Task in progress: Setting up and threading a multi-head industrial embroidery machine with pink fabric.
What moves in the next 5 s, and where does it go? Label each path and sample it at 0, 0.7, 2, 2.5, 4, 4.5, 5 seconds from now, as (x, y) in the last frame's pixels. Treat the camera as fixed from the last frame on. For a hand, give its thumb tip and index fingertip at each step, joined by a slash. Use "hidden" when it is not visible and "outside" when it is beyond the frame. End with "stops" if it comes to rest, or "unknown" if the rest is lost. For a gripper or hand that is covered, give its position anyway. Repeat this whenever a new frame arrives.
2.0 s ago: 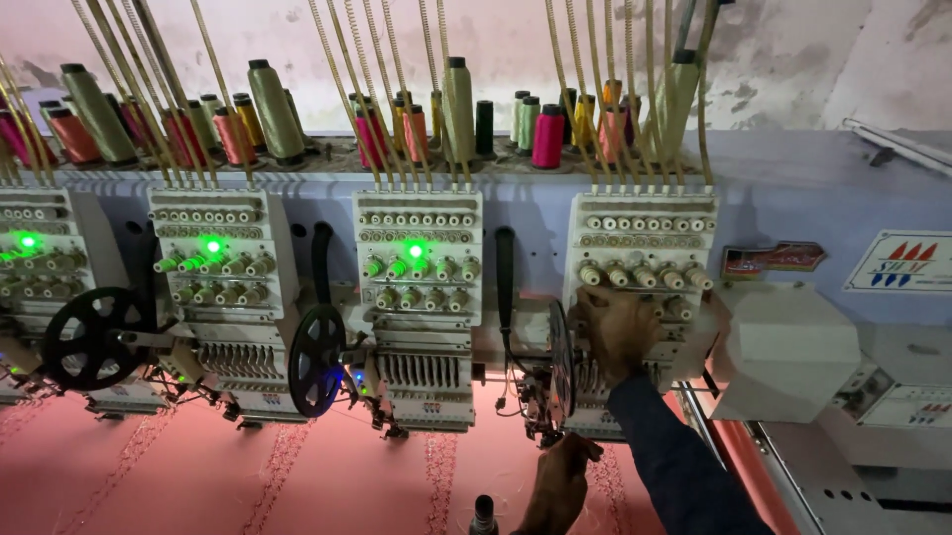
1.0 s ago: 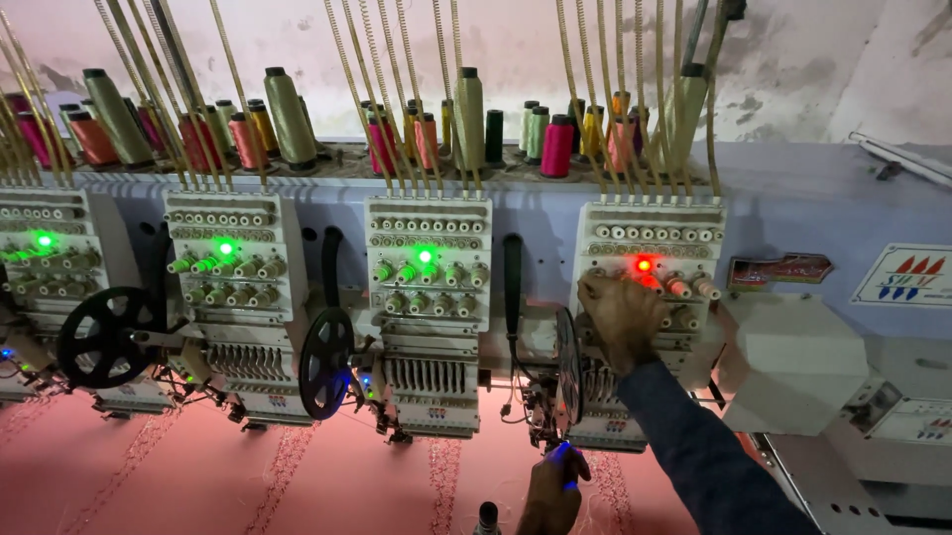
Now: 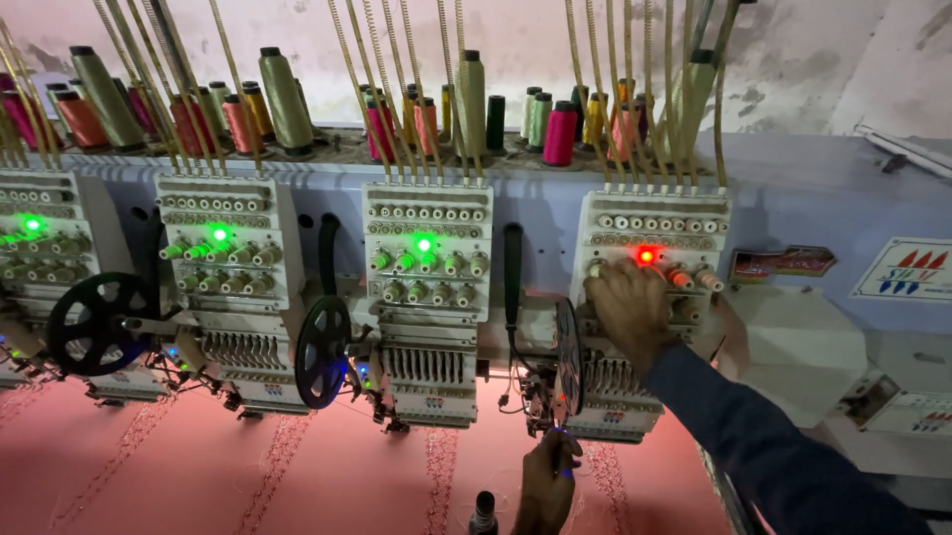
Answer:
left hand: (563, 444)/(577, 451) (568, 460)/(567, 460) (561, 464)/(576, 454) (554, 467)/(572, 454) (561, 480)/(571, 483) (586, 470)/(592, 490) (558, 469)/(562, 462)
right hand: (599, 299)/(600, 294) (611, 297)/(616, 286) (580, 293)/(583, 278) (601, 296)/(584, 277) (594, 288)/(595, 266) (629, 296)/(629, 286) (580, 436)/(561, 439)

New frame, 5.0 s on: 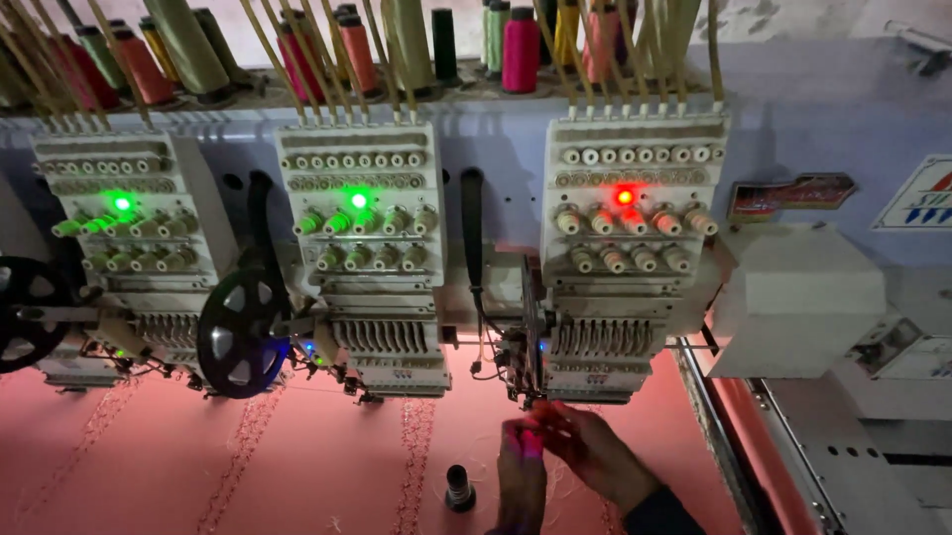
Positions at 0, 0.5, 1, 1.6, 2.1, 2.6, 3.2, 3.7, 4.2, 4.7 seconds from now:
left hand: (530, 438)/(535, 431) (561, 451)/(566, 452) (559, 484)/(552, 454) (556, 411)/(558, 411) (538, 421)/(528, 403) (557, 420)/(552, 420) (528, 413)/(527, 433) (533, 409)/(542, 412) (532, 406)/(543, 407) (531, 398)/(540, 414)
right hand: (554, 402)/(534, 405) (555, 415)/(535, 412) (574, 419)/(556, 425) (578, 428)/(564, 432) (548, 434)/(540, 388) (557, 422)/(555, 415) (556, 410)/(556, 404) (568, 396)/(569, 390) (564, 396)/(566, 394) (553, 402)/(556, 399)

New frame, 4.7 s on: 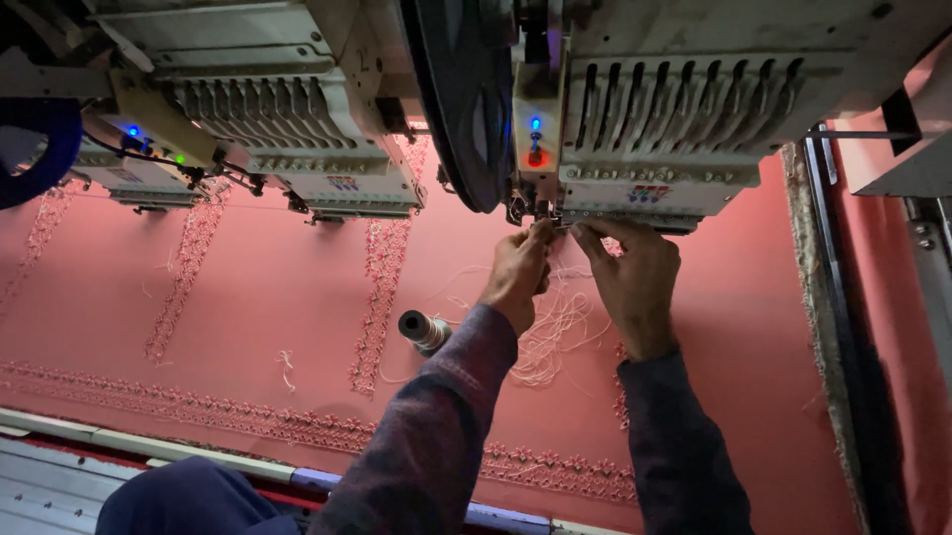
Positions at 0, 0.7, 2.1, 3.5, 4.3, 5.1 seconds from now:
left hand: (544, 222)/(555, 244) (537, 223)/(542, 252) (551, 222)/(571, 228) (560, 229)/(565, 243) (551, 277)/(559, 281) (591, 239)/(590, 234)
right hand: (573, 229)/(578, 225) (565, 232)/(568, 223) (599, 213)/(601, 211) (585, 220)/(590, 214) (572, 260)/(567, 236) (575, 244)/(572, 243)

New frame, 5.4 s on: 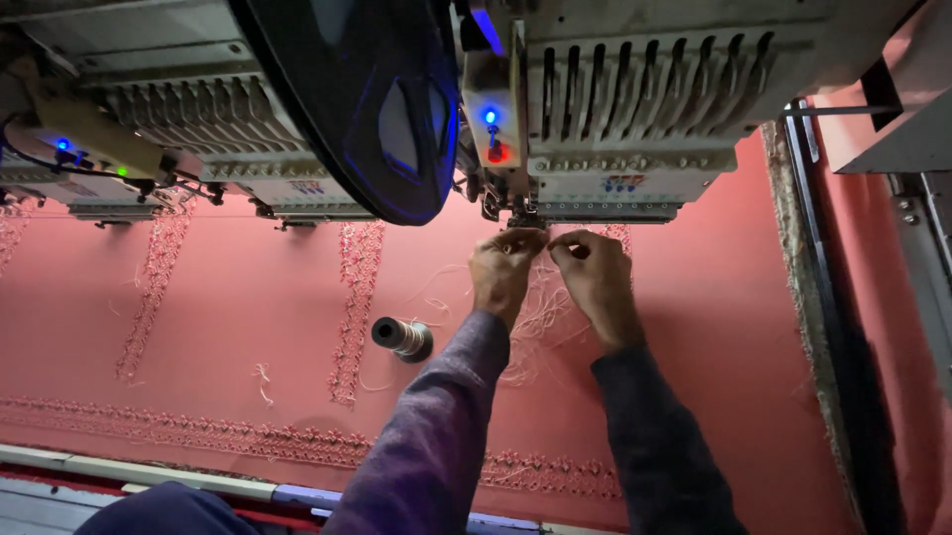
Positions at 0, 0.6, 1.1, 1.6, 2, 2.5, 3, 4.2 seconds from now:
left hand: (555, 237)/(550, 232) (542, 229)/(539, 222) (543, 226)/(538, 221) (545, 226)/(539, 222) (456, 190)/(445, 190) (456, 196)/(453, 183) (503, 238)/(506, 232) (540, 309)/(523, 264)
right hand: (557, 247)/(552, 242) (557, 251)/(546, 245) (562, 249)/(553, 214) (539, 257)/(540, 240) (542, 258)/(543, 248) (537, 258)/(540, 256) (548, 271)/(546, 278) (570, 270)/(541, 266)

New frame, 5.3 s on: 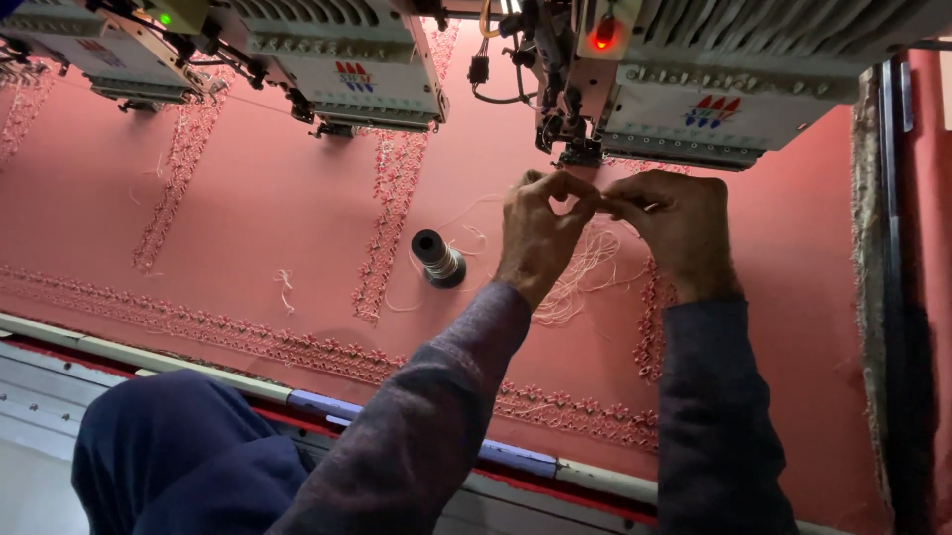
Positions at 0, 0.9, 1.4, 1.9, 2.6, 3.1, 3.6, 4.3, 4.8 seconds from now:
left hand: (594, 200)/(593, 197) (557, 214)/(554, 240) stops
right hand: (603, 201)/(602, 187) (613, 185)/(619, 178) stops

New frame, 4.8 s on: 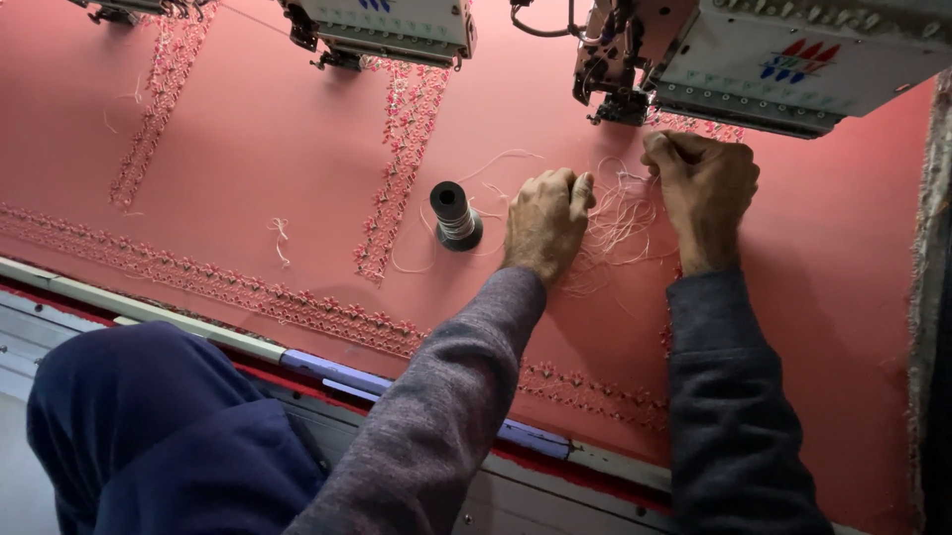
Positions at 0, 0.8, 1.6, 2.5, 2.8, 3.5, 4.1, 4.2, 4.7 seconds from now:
loose pale embroidery thread: (617, 221) (620, 223) (618, 222) (621, 226) (623, 214) (591, 249) (632, 228) stops
left hand: (591, 174)/(587, 206) (590, 172)/(585, 204) (592, 174)/(586, 205) (609, 165)/(602, 175) (625, 139)/(624, 136) (644, 139)/(635, 131) (615, 187)/(639, 183) (624, 191)/(649, 182) (618, 200)/(623, 174)
right hand: (654, 140)/(647, 146) (651, 143)/(650, 139) (652, 138)/(652, 137) (655, 135)/(653, 135) (648, 148)/(646, 144) (622, 222)/(609, 210) (659, 141)/(642, 124) (665, 148)/(649, 127) (661, 165)/(639, 152)

